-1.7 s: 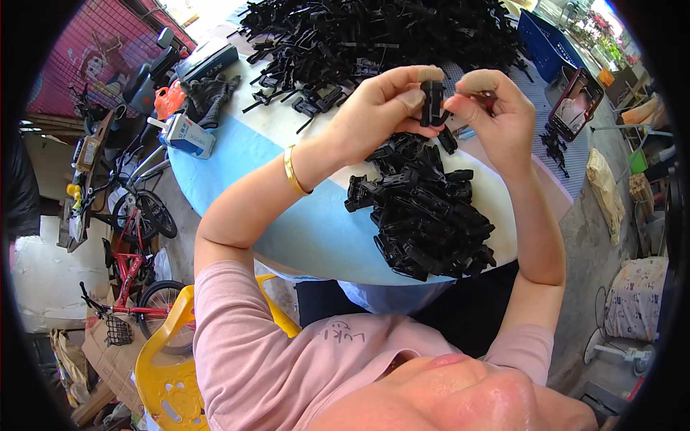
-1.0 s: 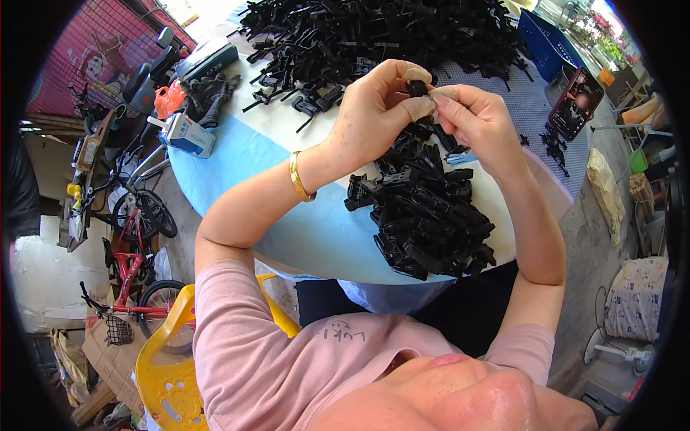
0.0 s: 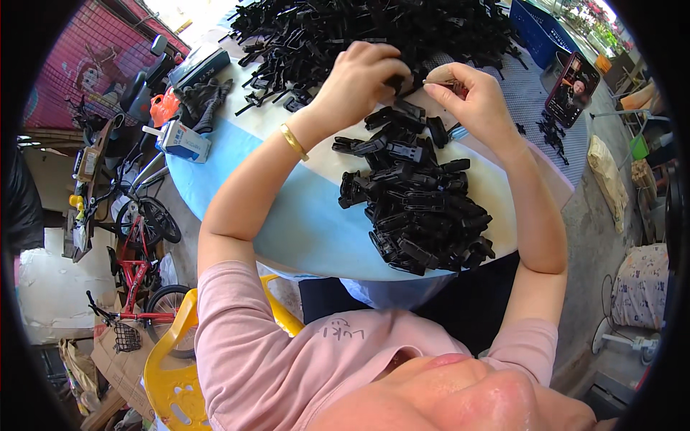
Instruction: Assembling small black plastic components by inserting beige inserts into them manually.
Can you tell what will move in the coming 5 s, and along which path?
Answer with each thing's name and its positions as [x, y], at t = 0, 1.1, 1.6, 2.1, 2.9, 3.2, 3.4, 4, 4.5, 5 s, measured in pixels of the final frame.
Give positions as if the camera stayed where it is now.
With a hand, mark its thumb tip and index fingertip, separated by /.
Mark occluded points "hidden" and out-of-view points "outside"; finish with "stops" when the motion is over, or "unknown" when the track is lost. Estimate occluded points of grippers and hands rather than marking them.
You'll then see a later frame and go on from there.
small craft knife with light blue handle: [458, 129] [450, 136] [450, 132] [449, 128] [456, 143] [451, 151] [455, 143] [429, 73] [440, 128] [446, 136]
black plastic component: [397, 82] [410, 81] [412, 80] [395, 51] [408, 82] [406, 86] [406, 86] hidden hidden hidden
black plastic component: hidden hidden hidden hidden hidden hidden hidden hidden [409, 88] [402, 73]
left hand: [386, 88]/[401, 70] [419, 103]/[411, 64] [420, 94]/[413, 76] [401, 64]/[404, 43] [421, 101]/[419, 73] [420, 99]/[413, 79] [415, 99]/[416, 72] [417, 104]/[423, 89] [415, 109]/[420, 53] [410, 89]/[413, 59]
right hand: [430, 91]/[433, 85] [427, 86]/[422, 88] [427, 86]/[421, 90] [432, 85]/[428, 76] [431, 87]/[419, 88] [426, 90]/[415, 92] [428, 87]/[420, 90] [421, 77]/[422, 59] [422, 87]/[413, 62] [429, 78]/[416, 79]

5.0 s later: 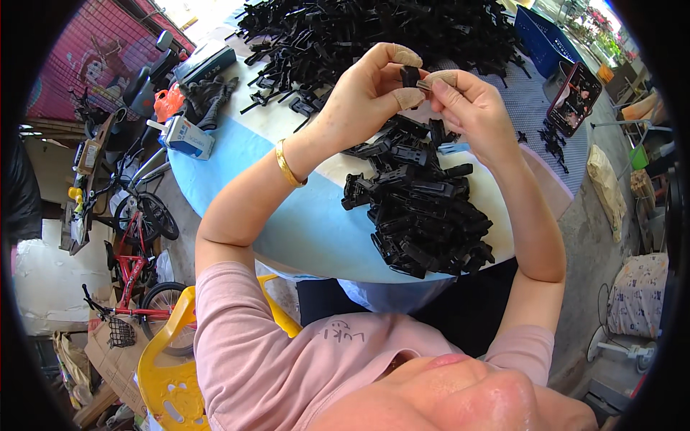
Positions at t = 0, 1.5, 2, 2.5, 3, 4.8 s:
small craft knife with light blue handle: [450, 141] [459, 133] [452, 150] [490, 123] [473, 124] hidden
black plastic component: [410, 78] [422, 88] [411, 91] hidden hidden hidden
left hand: [416, 94]/[421, 65] [420, 106]/[419, 99] [420, 103]/[417, 83] [420, 142]/[429, 115] [402, 87]/[421, 79] [425, 93]/[421, 76]
right hand: [435, 84]/[422, 84] [441, 93]/[431, 84] [431, 96]/[426, 100] [473, 67]/[460, 67] [451, 76]/[449, 74] [435, 85]/[427, 92]

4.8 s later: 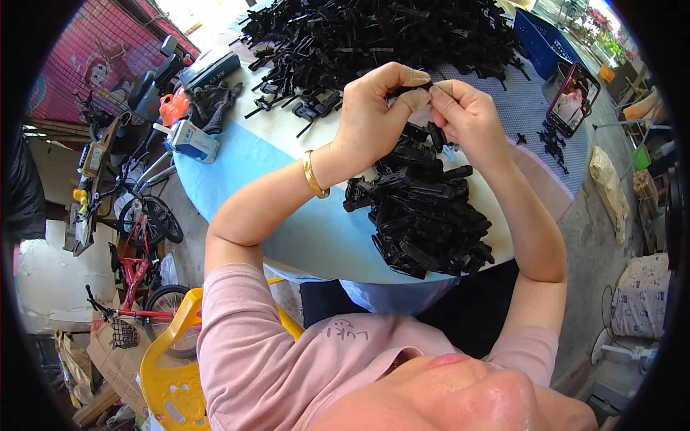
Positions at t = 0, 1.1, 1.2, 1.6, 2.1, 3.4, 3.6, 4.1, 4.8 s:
small craft knife with light blue handle: hidden [464, 136] [463, 143] [455, 152] [479, 132] [464, 124] [464, 127] [456, 132] [458, 157]
black plastic component: [411, 88] [431, 96] [426, 94] [417, 84] [422, 120] hidden hidden hidden hidden
black plastic component: hidden hidden hidden hidden hidden [438, 84] [438, 90] [425, 81] [415, 89]
left hand: [422, 97]/[419, 80] [435, 110]/[444, 81] [436, 109]/[440, 81] [428, 99]/[426, 73] [420, 141]/[435, 96] [415, 84]/[411, 84] [418, 92]/[419, 86] [425, 99]/[427, 76] [422, 92]/[421, 80]
right hand: [432, 89]/[425, 96] [437, 95]/[440, 87] [441, 90]/[441, 89] [435, 92]/[424, 94] [465, 76]/[450, 78] [458, 76]/[455, 62] [454, 84]/[448, 65] [444, 88]/[438, 85] [435, 91]/[427, 99]

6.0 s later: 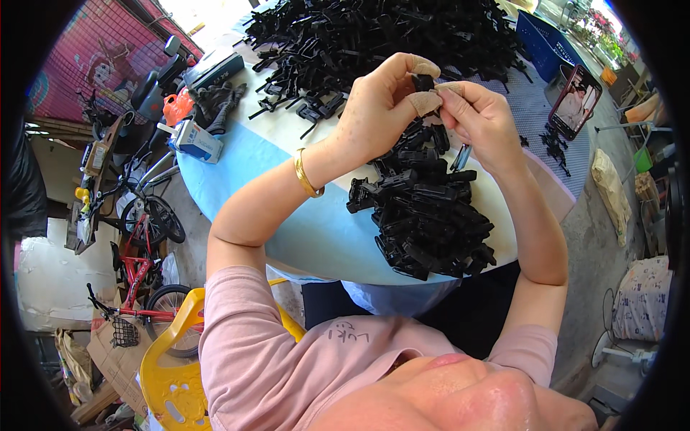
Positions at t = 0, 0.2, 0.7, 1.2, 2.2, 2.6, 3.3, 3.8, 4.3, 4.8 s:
small craft knife with light blue handle: [461, 156] [459, 160] [481, 139] [455, 139] [457, 150] [462, 150] [467, 149] [460, 99] [467, 142] [464, 141]
black plastic component: hidden hidden [434, 95] [416, 91] [421, 86] [423, 86] [424, 84] [432, 102] [441, 99] [430, 82]
left hand: [430, 100]/[431, 76] [433, 101]/[431, 83] [409, 120]/[429, 94] [423, 97]/[429, 86] [430, 102]/[437, 74] [434, 102]/[435, 73] [432, 101]/[424, 57] [441, 128]/[415, 35] [421, 117]/[441, 85] [433, 102]/[424, 88]
right hand: [442, 93]/[430, 95] [440, 95]/[431, 99] [456, 83]/[448, 87] [436, 114]/[433, 104] [442, 94]/[431, 89] [443, 97]/[432, 91] [444, 90]/[438, 82] [443, 108]/[439, 90] [460, 92]/[447, 75] [450, 92]/[442, 91]

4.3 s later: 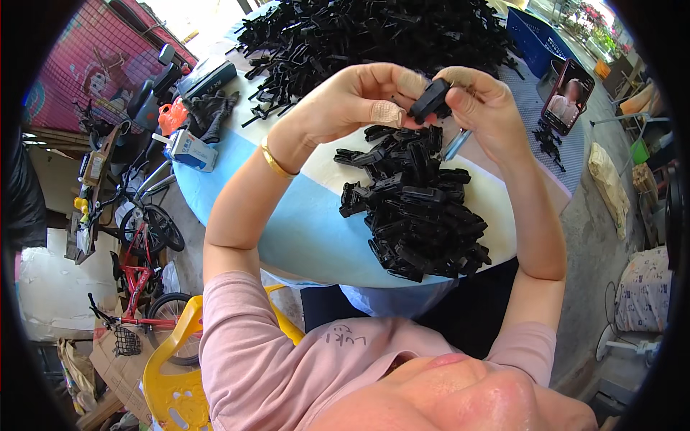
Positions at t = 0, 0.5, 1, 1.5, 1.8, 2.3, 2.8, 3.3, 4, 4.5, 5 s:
small craft knife with light blue handle: [457, 142] [454, 141] [453, 161] [466, 133] [458, 138] [452, 138] [456, 147] [450, 151] [463, 134] [460, 136] [452, 148]
black plastic component: [429, 100] [418, 84] [412, 97] hidden hidden hidden hidden hidden hidden hidden hidden
black plastic component: hidden hidden hidden [429, 94] [422, 97] [415, 105] [412, 89] [408, 91] [434, 88] [424, 112] [410, 87]
left hand: [408, 119]/[428, 87] [421, 104]/[412, 90] [420, 107]/[415, 88] [413, 119]/[418, 95] [401, 101]/[411, 87] [404, 84]/[419, 88] [422, 111]/[426, 77] [417, 104]/[417, 82] [413, 118]/[420, 66] [415, 108]/[419, 102] [420, 100]/[416, 80]
right hand: [448, 92]/[434, 76] [438, 93]/[430, 93] [429, 98]/[423, 103] [447, 78]/[440, 81] [436, 101]/[433, 87] [428, 106]/[427, 99] [432, 94]/[425, 92] [426, 99]/[416, 100] [449, 85]/[441, 71] [438, 109]/[427, 85] [436, 97]/[427, 95]

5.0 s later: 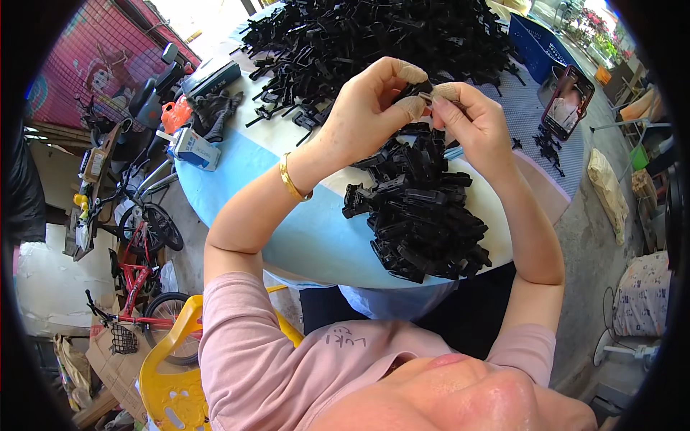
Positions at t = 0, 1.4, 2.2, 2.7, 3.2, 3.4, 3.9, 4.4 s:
small craft knife with light blue handle: [453, 151] [462, 93] [455, 91] [449, 89] [438, 139] [444, 139] [459, 139] [458, 149]
black plastic component: [413, 91] [440, 150] hidden hidden hidden hidden hidden hidden
black plastic component: hidden hidden [412, 76] [428, 87] [414, 86] [413, 89] [405, 79] [425, 105]
left hand: [423, 104]/[419, 84] [428, 152]/[436, 130] [428, 108]/[408, 52] [420, 107]/[426, 70] [417, 100]/[415, 80] [416, 101]/[414, 84] [394, 67]/[407, 57] [426, 122]/[436, 87]
right hand: [438, 101]/[430, 99] [459, 91]/[458, 80] [422, 88]/[415, 88] [430, 90]/[433, 88] [431, 98]/[423, 98] [429, 100]/[422, 101] [434, 102]/[437, 85] [428, 105]/[433, 95]

